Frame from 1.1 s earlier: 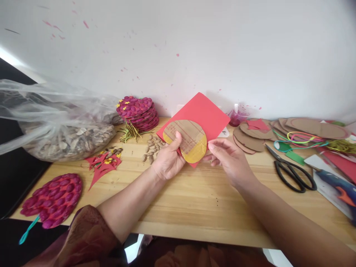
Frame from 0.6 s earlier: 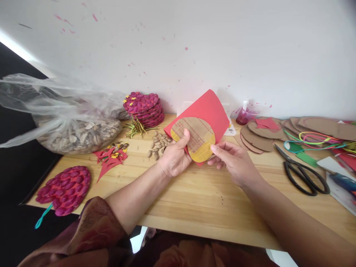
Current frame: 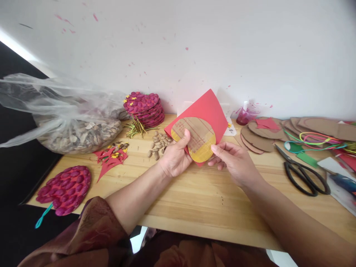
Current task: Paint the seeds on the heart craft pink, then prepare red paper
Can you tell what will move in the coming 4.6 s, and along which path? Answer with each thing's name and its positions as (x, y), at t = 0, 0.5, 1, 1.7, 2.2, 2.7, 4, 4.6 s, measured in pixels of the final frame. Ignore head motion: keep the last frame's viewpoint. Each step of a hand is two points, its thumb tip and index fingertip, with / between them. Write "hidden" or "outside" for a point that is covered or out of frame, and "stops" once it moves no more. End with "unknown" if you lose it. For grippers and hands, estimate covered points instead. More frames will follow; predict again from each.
cardboard heart with red paper sheet: (197, 131) (197, 129) (195, 129) (198, 128) (201, 131) (200, 131) (199, 106) (193, 96)
black scissors: (299, 171) (299, 171) (299, 171) (299, 171) (299, 171) (299, 171) hidden (235, 150)
left hand: (189, 130)/(198, 124) (189, 129)/(195, 123) (186, 128)/(194, 124) (186, 129)/(193, 124) (190, 131)/(196, 126) (189, 132)/(197, 127) (182, 112)/(186, 100) (177, 103)/(180, 90)
right hand: (210, 145)/(213, 152) (215, 140)/(217, 149) (223, 135)/(220, 141) (217, 141)/(216, 149) (208, 148)/(209, 148) (207, 149)/(208, 149) unknown

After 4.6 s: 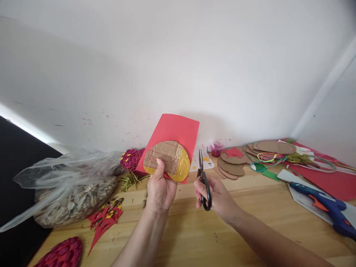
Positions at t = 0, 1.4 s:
cardboard heart with red paper sheet: (169, 150) (176, 158)
black scissors: (204, 182) (202, 198)
left hand: (159, 157)/(160, 148) (166, 165)/(169, 155)
right hand: (193, 182)/(198, 189) (192, 190)/(193, 202)

